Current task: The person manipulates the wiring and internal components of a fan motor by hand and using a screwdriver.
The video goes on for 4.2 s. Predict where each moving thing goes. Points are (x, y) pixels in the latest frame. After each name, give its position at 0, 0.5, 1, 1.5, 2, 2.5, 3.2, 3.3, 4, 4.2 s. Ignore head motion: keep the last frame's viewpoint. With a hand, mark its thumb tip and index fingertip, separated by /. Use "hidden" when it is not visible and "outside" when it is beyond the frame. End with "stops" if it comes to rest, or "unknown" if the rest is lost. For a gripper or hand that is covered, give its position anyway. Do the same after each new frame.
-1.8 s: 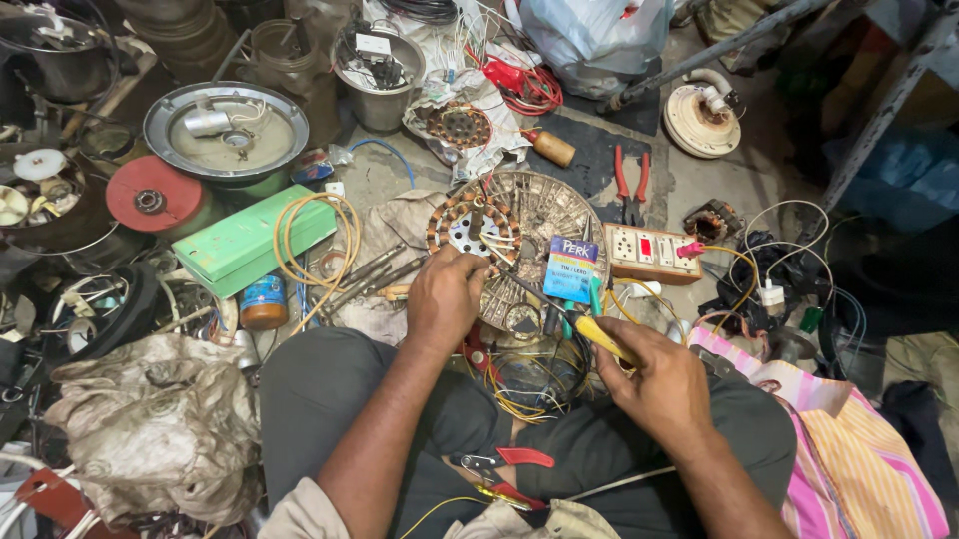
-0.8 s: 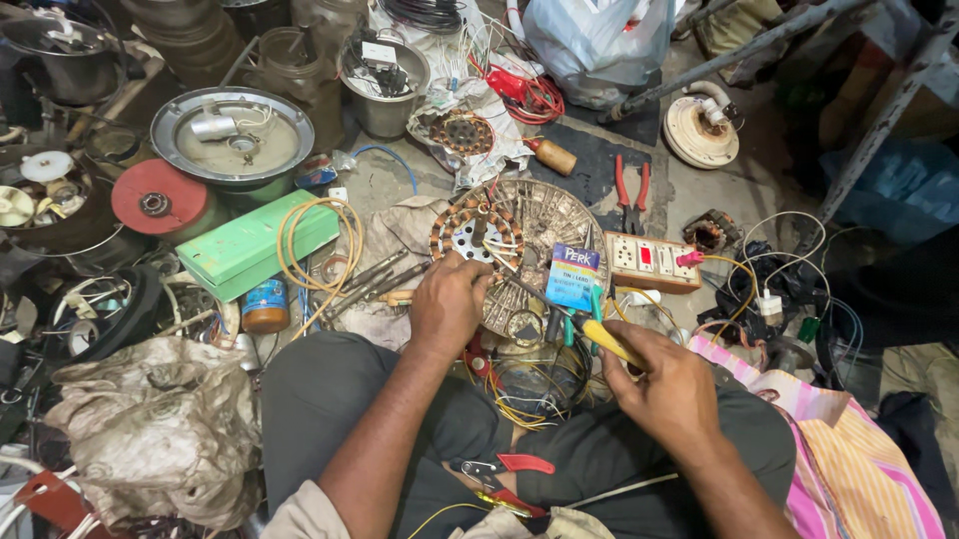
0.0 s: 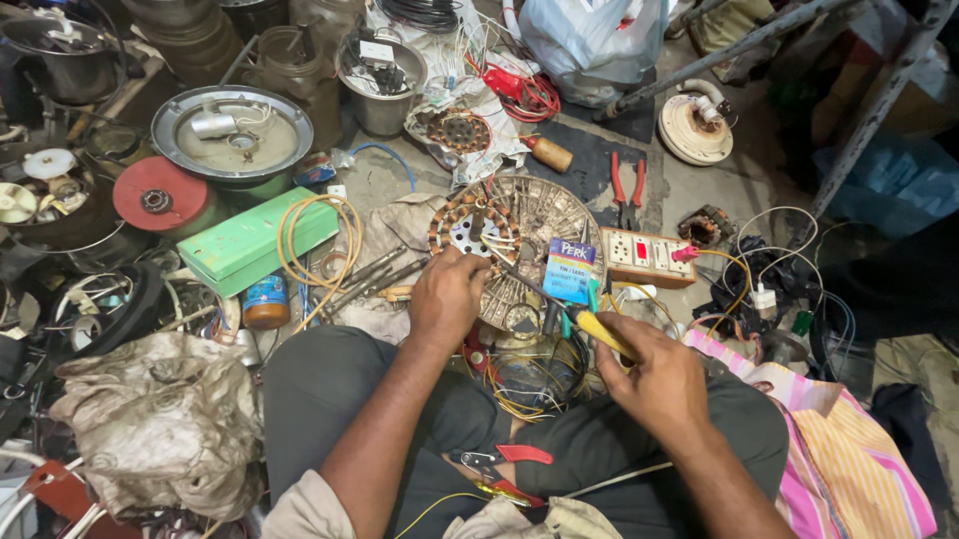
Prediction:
yellow-handled screwdriver-like soldering iron: (577, 314) (577, 314) (573, 314) (578, 313) (658, 314) (652, 322) (629, 290) (619, 256) (544, 203) (545, 208)
left hand: (487, 274)/(486, 268) (486, 274)/(484, 268) (486, 275)/(484, 268) (486, 276)/(483, 269) (431, 247)/(428, 243) (436, 258)/(430, 254) (479, 269)/(487, 254) (478, 270)/(485, 254) (506, 263)/(508, 238) (515, 261)/(514, 244)
right hand: (600, 346)/(606, 313) (599, 347)/(606, 314) (595, 346)/(601, 314) (599, 345)/(605, 311) (663, 349)/(677, 326) (661, 355)/(682, 335) (628, 328)/(639, 312) (599, 296)/(601, 287) (527, 244)/(536, 228) (524, 248)/(535, 231)

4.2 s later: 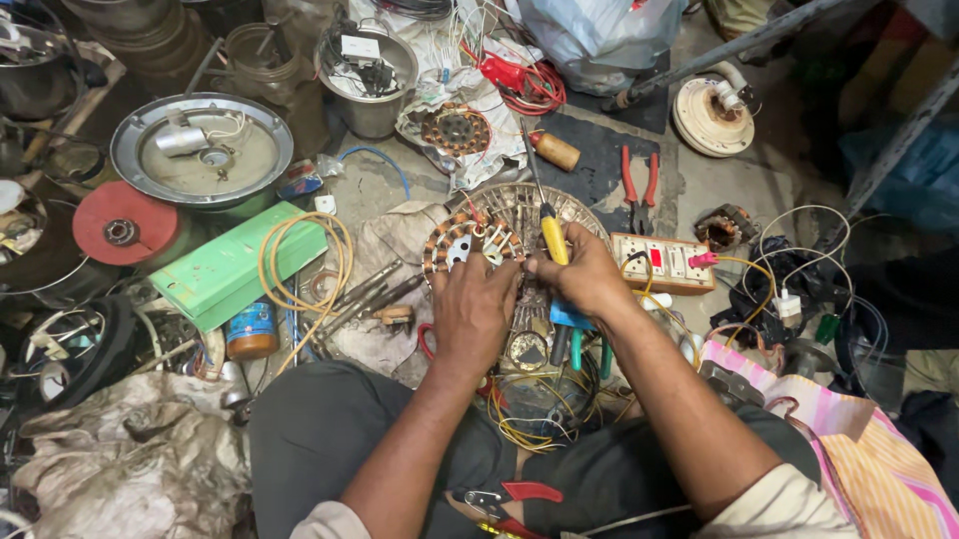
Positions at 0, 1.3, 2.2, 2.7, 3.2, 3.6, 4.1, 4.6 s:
yellow-handled screwdriver-like soldering iron: (548, 216) (613, 243) (651, 315) (746, 284) (648, 321) (628, 340) (618, 346) (615, 348)
left hand: (516, 281)/(515, 262) (496, 288)/(506, 279) (485, 312)/(486, 286) (517, 288)/(518, 273) (513, 289)/(508, 282) (509, 294)/(503, 291) stops
right hand: (526, 261)/(538, 241) (589, 280)/(596, 266) (628, 337)/(632, 336) (712, 308)/(712, 303) (657, 343)/(659, 315) (641, 367)/(647, 333) (634, 375)/(637, 337) (631, 377)/(633, 340)

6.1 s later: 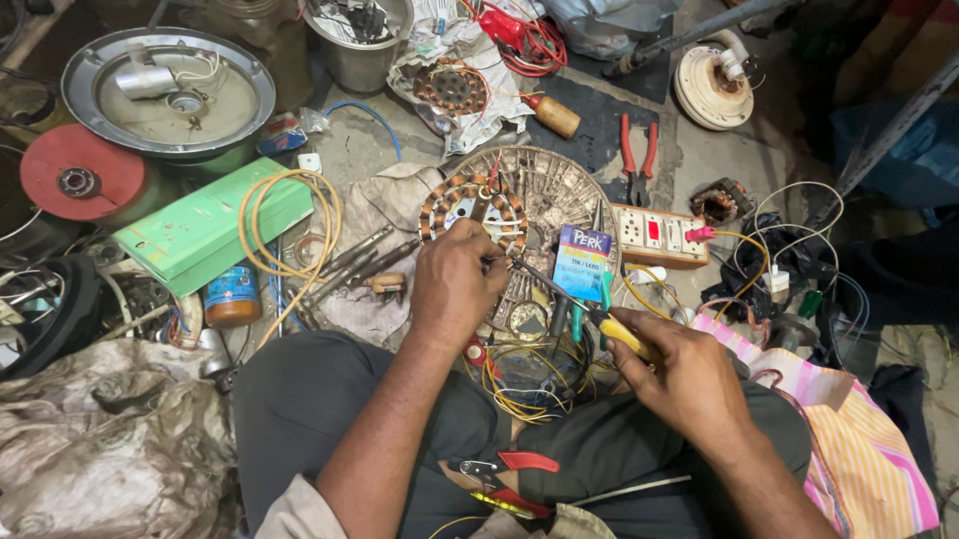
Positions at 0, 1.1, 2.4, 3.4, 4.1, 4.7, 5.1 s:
yellow-handled screwdriver-like soldering iron: (601, 319) (661, 310) (594, 315) (591, 313) (596, 311) (591, 315) (588, 315)
right hand: (616, 350)/(618, 312) (665, 338)/(679, 308) (614, 346)/(616, 311) (612, 347)/(611, 309) (617, 344)/(622, 304) (612, 346)/(614, 309) (610, 349)/(609, 309)

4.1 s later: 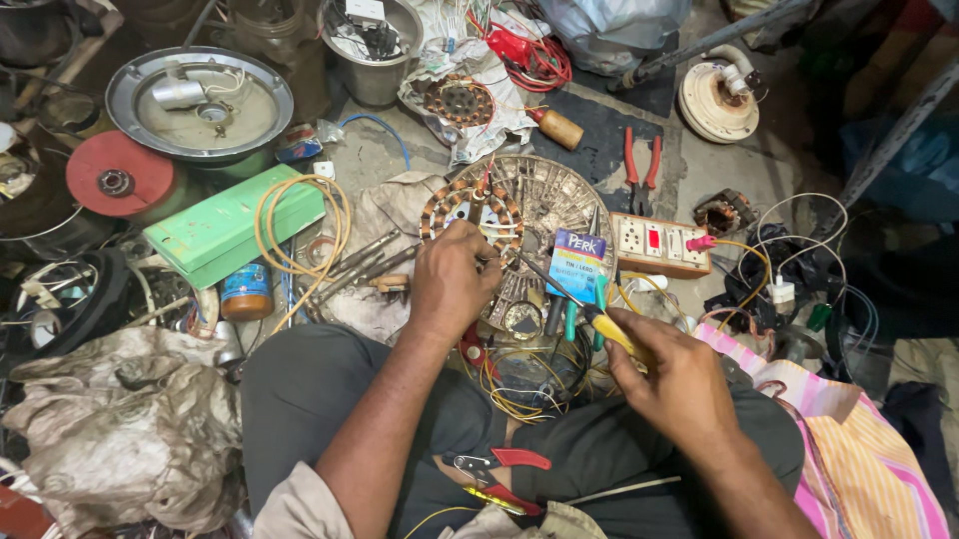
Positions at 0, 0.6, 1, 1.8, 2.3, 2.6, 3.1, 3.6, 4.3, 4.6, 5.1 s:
yellow-handled screwdriver-like soldering iron: (593, 314) (588, 318) (586, 318) (589, 315) (585, 315) (588, 310) (590, 312) (600, 310) (666, 314) (664, 318) (650, 315)
left hand: (494, 263)/(489, 262) (496, 261)/(489, 259) (493, 262)/(485, 262) (496, 263)/(489, 261) (494, 263)/(489, 260) (494, 262)/(487, 260) (494, 264)/(487, 262) (494, 262)/(487, 259) (506, 260)/(499, 254) (504, 267)/(505, 249) (430, 282)/(432, 266)
right hand: (613, 348)/(619, 308) (607, 350)/(611, 313) (606, 352)/(606, 313) (613, 351)/(608, 311) (606, 350)/(603, 311) (608, 347)/(610, 307) (610, 347)/(611, 309) (619, 345)/(626, 305) (671, 343)/(688, 319) (669, 346)/(686, 321) (653, 341)/(663, 321)

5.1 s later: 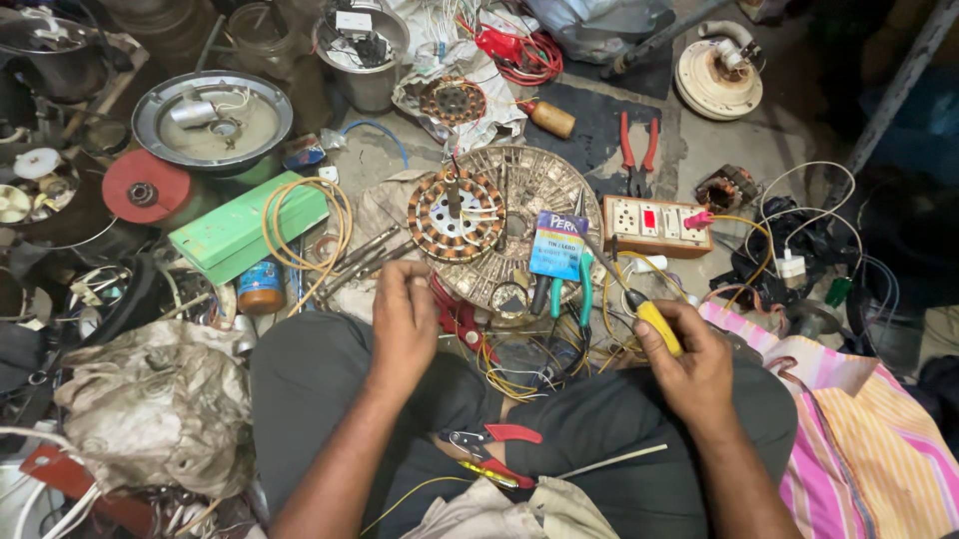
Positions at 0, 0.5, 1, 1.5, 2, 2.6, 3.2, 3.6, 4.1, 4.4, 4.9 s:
yellow-handled screwdriver-like soldering iron: (638, 302) (601, 314) (605, 316) (604, 315) (603, 316) stops
left hand: (423, 281)/(425, 267) (493, 266)/(484, 243) stops
right hand: (642, 327)/(652, 308) (626, 326)/(609, 329) (631, 321)/(613, 329) (629, 321)/(612, 331) (629, 322)/(611, 329) (627, 322)/(612, 335) (626, 323)/(612, 335) (623, 323)/(607, 331) (625, 323)/(612, 336) stops

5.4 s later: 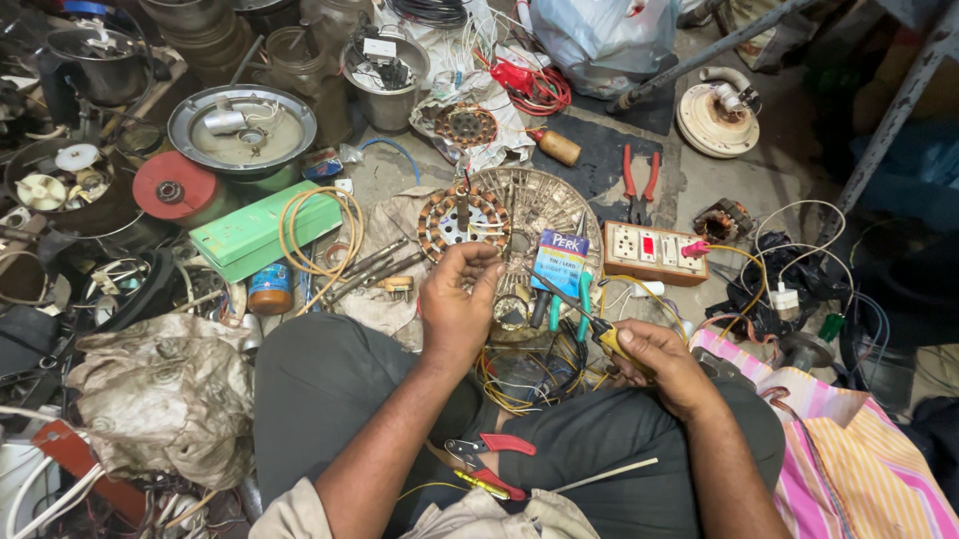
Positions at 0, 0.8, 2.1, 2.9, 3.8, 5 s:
yellow-handled screwdriver-like soldering iron: (601, 329) (600, 330) (599, 333) (585, 315) (575, 320) (575, 314)
right hand: (625, 334)/(611, 348) (624, 334)/(610, 346) (623, 337)/(611, 352) (601, 340)/(606, 311) (596, 348)/(597, 314) (593, 342)/(596, 310)

